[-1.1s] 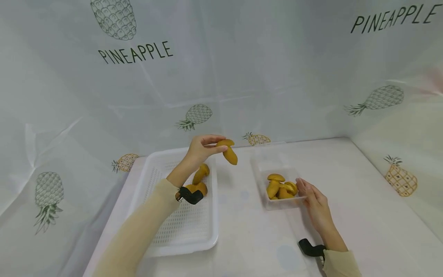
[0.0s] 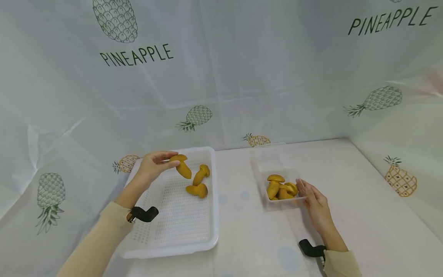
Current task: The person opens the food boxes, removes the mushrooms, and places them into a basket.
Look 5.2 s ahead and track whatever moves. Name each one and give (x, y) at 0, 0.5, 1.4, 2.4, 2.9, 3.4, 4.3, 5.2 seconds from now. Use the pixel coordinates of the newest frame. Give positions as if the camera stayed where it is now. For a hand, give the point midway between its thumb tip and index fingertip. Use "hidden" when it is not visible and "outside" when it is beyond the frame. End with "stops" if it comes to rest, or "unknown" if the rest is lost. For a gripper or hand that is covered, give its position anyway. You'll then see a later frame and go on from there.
yellow-brown mushroom: (182, 167) (174, 178) (182, 183) stops
left hand: (177, 159) (168, 167) (192, 151) (263, 158) (279, 172) (281, 178) stops

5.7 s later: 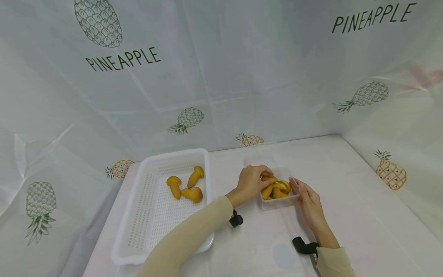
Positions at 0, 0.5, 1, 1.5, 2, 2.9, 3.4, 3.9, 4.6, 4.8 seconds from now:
yellow-brown mushroom: (269, 186) (268, 185) (270, 184) (269, 184) (269, 181) (253, 171) (232, 164) (205, 159) (172, 165) (168, 170)
left hand: (276, 180) (276, 179) (279, 180) (280, 181) (277, 178) (259, 165) (238, 157) (209, 153) (173, 159) (169, 163)

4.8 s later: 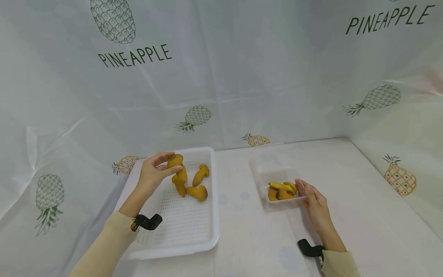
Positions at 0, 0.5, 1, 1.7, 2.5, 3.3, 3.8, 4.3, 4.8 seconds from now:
yellow-brown mushroom: (178, 167) (158, 225) stops
left hand: (176, 161) (170, 169) (179, 165) (214, 153) (277, 170) (293, 187) (292, 194) (290, 196) (287, 198)

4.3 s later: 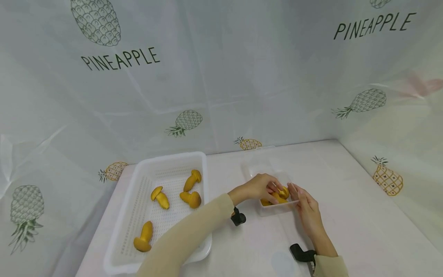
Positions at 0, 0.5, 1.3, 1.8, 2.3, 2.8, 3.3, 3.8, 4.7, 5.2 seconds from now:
yellow-brown mushroom: (278, 198) (278, 198) (283, 194) (284, 189) (269, 180) (231, 168) (199, 165) (175, 175) (176, 188) (176, 188)
left hand: (283, 199) (280, 202) (286, 195) (285, 186) (266, 175) (227, 163) (191, 163) (168, 174) (168, 174) (191, 158)

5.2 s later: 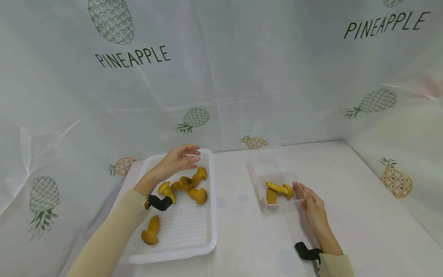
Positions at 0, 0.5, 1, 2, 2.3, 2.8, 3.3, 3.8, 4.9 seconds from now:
yellow mushroom with a bright stem: (281, 189) (281, 189) (281, 189) (281, 189) (286, 190) (287, 192) (287, 194) (287, 196) (289, 187)
left hand: (198, 155) (242, 156) (279, 172) (295, 191) (293, 190) (292, 192) (290, 194) (292, 195) (288, 186)

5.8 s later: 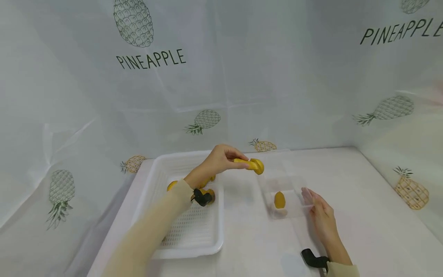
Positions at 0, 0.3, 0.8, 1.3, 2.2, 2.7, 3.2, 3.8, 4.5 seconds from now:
yellow mushroom with a bright stem: (251, 165) (227, 163) (200, 172) (189, 186) (209, 211) stops
left hand: (249, 165) (227, 163) (200, 172) (186, 189) (216, 172) (260, 171) (288, 185) (292, 191) (292, 204)

